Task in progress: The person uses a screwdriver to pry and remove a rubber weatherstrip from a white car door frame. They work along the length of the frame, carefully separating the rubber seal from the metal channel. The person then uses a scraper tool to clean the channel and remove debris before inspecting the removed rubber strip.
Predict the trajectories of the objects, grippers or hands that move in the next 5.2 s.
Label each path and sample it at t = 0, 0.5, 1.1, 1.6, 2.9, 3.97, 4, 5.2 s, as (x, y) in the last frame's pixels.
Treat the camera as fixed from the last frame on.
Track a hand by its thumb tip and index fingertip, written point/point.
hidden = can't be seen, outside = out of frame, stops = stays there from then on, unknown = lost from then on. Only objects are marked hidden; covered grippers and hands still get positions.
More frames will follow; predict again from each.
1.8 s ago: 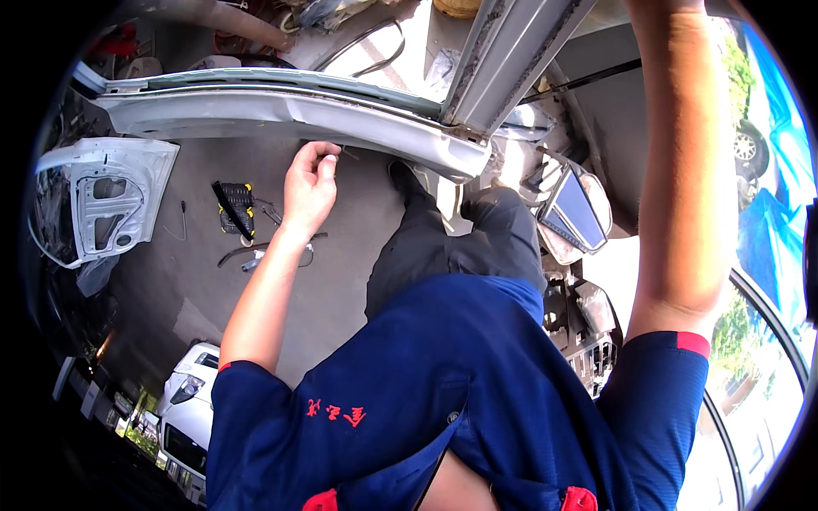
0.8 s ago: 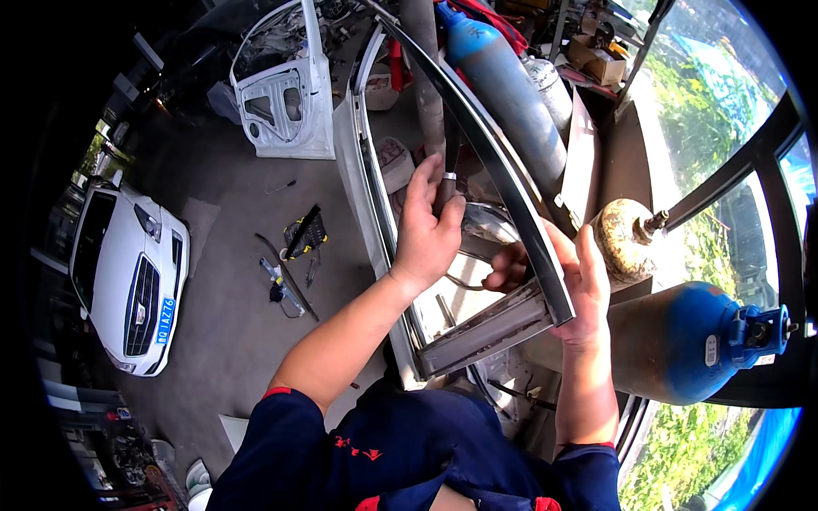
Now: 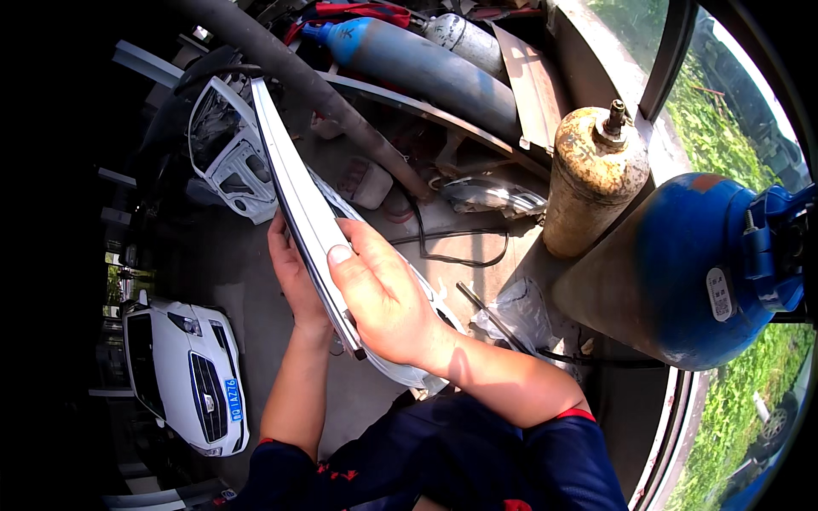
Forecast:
white car door with black-trimmed window frame: (335, 236) (282, 264) (285, 268) (274, 253) (280, 253) (273, 238) stops
left hand: (307, 233)/(292, 208) (340, 232)/(315, 189) (347, 215)/(330, 180) (341, 221)/(325, 187) (342, 213)/(325, 178) (323, 216)/(314, 182) (326, 215)/(316, 181) (334, 208)/(322, 181)
right hand: (340, 249)/(327, 235) (397, 214)/(371, 202) (433, 207)/(394, 219) (423, 215)/(381, 225) (450, 201)/(397, 218) (456, 208)/(402, 219) (456, 208)/(402, 219) (464, 208)/(404, 216)

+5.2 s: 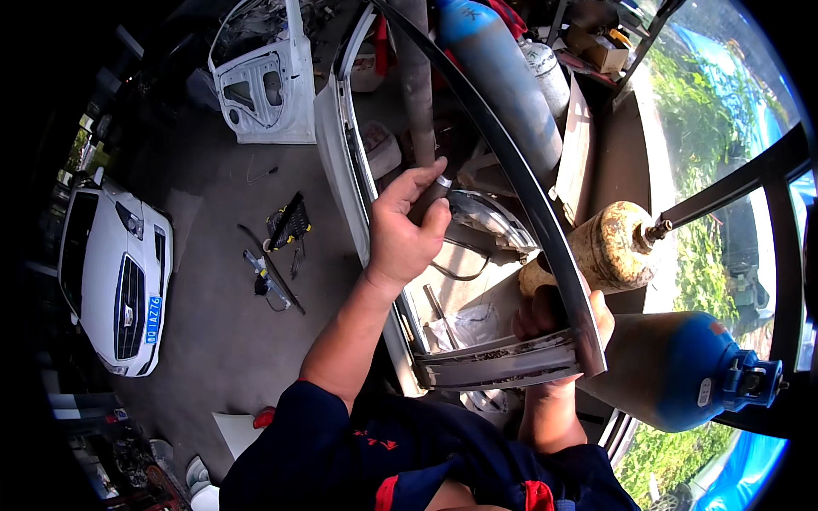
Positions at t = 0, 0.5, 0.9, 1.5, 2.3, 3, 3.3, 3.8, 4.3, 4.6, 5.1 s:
scraper with dark wooden handle: (442, 183) (436, 181) (428, 176) (448, 187) (425, 172) (415, 168) (443, 185) (448, 181) (451, 180) (442, 180) (470, 186)
white car door with black-trimmed window frame: (360, 204) (363, 207) (370, 200) (361, 213) (372, 193) (395, 217) (380, 200) (368, 218) (411, 221) (398, 223) (366, 231)
left hand: (444, 203)/(443, 166) (437, 201)/(435, 169) (428, 198)/(432, 166) (447, 207)/(441, 172) (423, 194)/(427, 163) (409, 187)/(413, 156) (442, 205)/(439, 179) (446, 198)/(442, 171) (448, 198)/(442, 171) (442, 194)/(437, 167) (471, 206)/(464, 177)
right hand: (608, 289)/(550, 265) (607, 287)/(548, 266) (606, 290)/(548, 264) (611, 293)/(548, 268) (607, 297)/(539, 263) (599, 294)/(530, 257) (607, 296)/(537, 264) (607, 292)/(546, 267) (594, 288)/(541, 261) (589, 284)/(539, 260) (607, 286)/(552, 259)

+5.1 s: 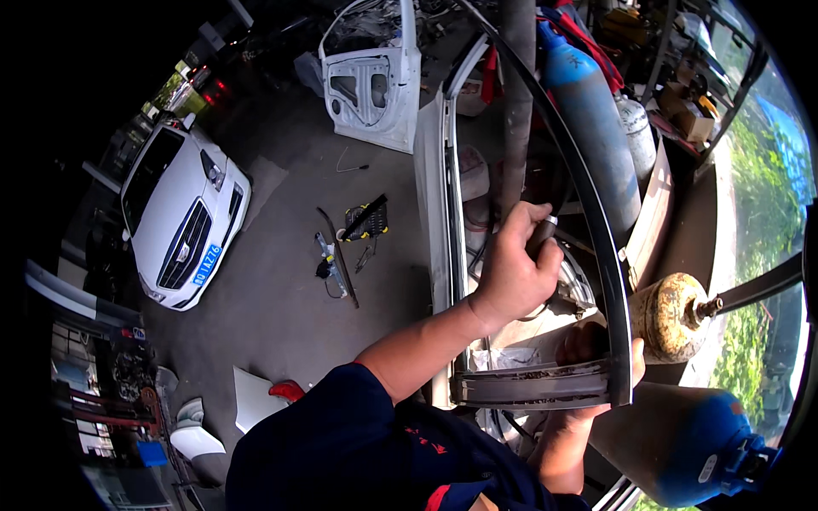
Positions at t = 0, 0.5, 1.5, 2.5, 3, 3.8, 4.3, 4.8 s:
white car door with black-trimmed window frame: (452, 236) (433, 239) (451, 336) (457, 254) (454, 237) (453, 244) (452, 250) (458, 239)
left hand: (548, 239)/(547, 212) (561, 233)/(553, 198) (564, 222)/(571, 187) (556, 247)/(549, 195) (564, 244)/(555, 197) (569, 248)/(555, 201) (577, 251)/(563, 201) (544, 236)/(543, 202)
right hand: (649, 338)/(607, 302) (637, 328)/(616, 281) (603, 211)/(605, 228) (539, 78)/(545, 95) (530, 59)/(525, 83) (502, 57)/(514, 69) (500, 61)/(503, 73) (501, 58)/(504, 70)

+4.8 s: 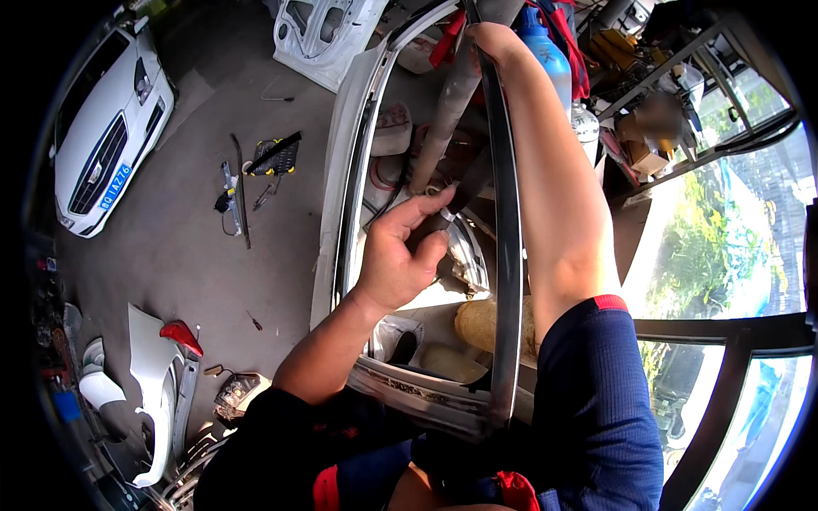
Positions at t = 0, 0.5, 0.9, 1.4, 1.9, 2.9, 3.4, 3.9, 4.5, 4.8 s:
scraper with dark wooden handle: (447, 213) (419, 187) (423, 208) (425, 213) (426, 210) (443, 211) (468, 226) (430, 210) (432, 203) (426, 195)
white car door with black-trimmed window frame: (351, 204) (355, 196) (354, 198) (354, 196) (355, 191) (350, 213) (354, 214) (357, 202) (360, 212) (358, 224)
left hand: (439, 235)/(448, 196) (408, 209)/(424, 174) (411, 222)/(417, 188) (412, 231)/(418, 196) (413, 226)/(419, 194) (437, 228)/(439, 197) (473, 258)/(471, 214) (420, 232)/(429, 199) (427, 229)/(435, 193) (426, 214)/(429, 184)
right hand: (466, 24)/(464, 38) (459, 26)/(458, 40) (448, 27)/(450, 39) (439, 30)/(442, 41) (445, 36)/(447, 46) (450, 40)/(451, 46) (445, 35)/(445, 41) (438, 31)/(438, 39) (442, 23)/(441, 32) (446, 13)/(439, 24)

